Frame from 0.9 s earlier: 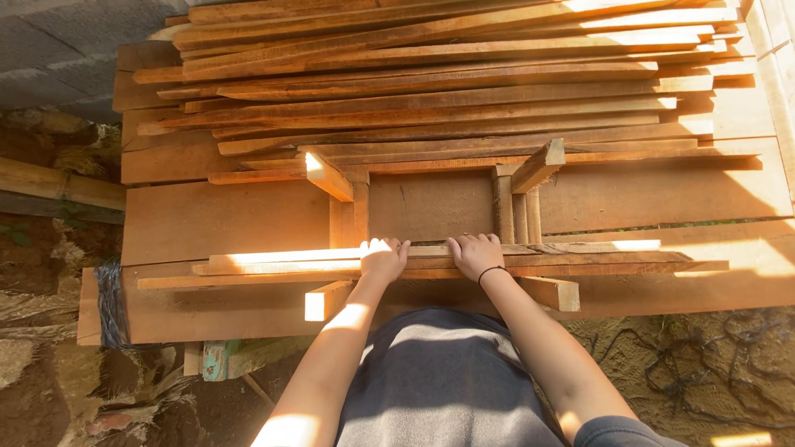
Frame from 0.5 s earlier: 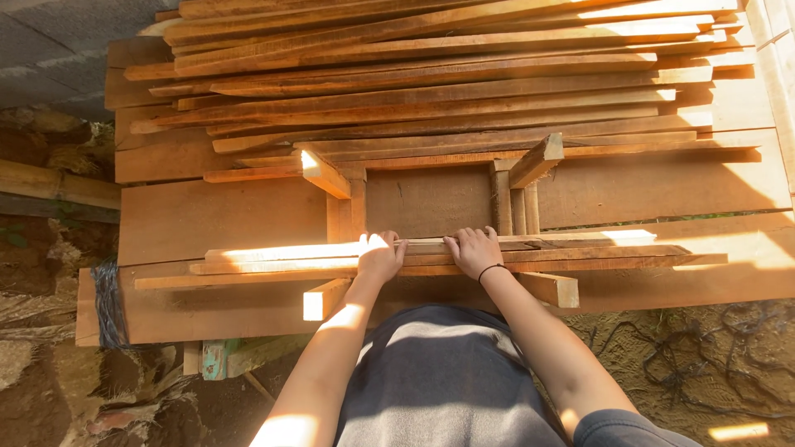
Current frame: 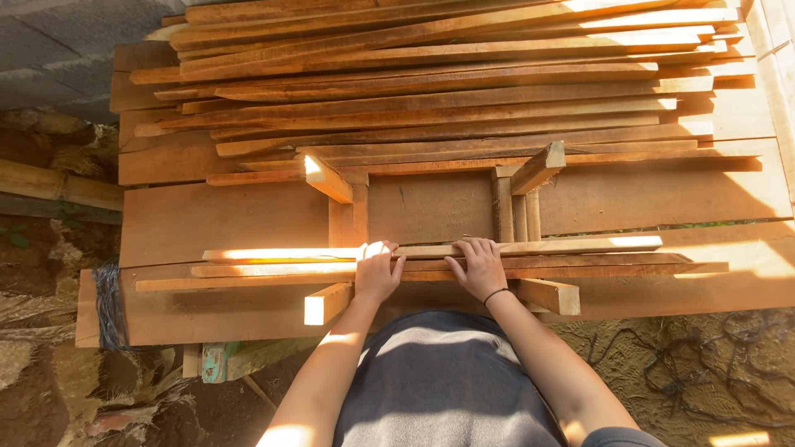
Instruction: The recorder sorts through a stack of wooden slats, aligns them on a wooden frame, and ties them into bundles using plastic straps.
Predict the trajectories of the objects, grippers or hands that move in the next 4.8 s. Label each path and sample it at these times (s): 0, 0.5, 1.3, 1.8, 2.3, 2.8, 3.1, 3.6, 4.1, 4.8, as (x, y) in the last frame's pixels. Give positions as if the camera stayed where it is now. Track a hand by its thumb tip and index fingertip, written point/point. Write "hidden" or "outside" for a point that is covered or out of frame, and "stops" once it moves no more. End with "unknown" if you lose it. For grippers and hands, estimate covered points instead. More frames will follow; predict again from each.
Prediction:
long bark-edged wooden slat: (435, 99) (435, 99) (435, 99) (433, 108) (440, 137) (439, 181) (441, 186) (435, 208) (434, 211) (433, 224)
left hand: (405, 259)/(398, 245) (405, 250)/(392, 251) (397, 127)/(389, 110) (383, 131)/(381, 113) (383, 153)/(384, 128) (384, 193)/(385, 175) (384, 202)/(389, 185) (385, 219)/(389, 213) (408, 211)/(391, 211) (405, 235)/(390, 224)
right hand: (448, 260)/(455, 244) (445, 260)/(454, 245) (461, 127)/(472, 101) (471, 121)/(473, 107) (501, 154)/(507, 127) (483, 191)/(484, 169) (469, 195)/(472, 179) (455, 216)/(457, 204) (440, 213)/(458, 207) (449, 233)/(466, 220)

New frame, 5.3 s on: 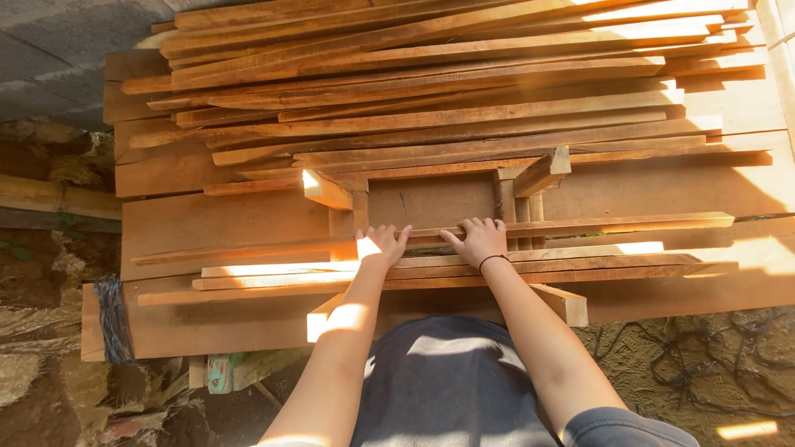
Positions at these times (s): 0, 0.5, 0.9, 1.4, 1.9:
right hand: (442, 233)/(460, 227) (447, 241)/(463, 231) (448, 249)/(466, 239) (447, 244)/(460, 240) (449, 229)/(461, 228)

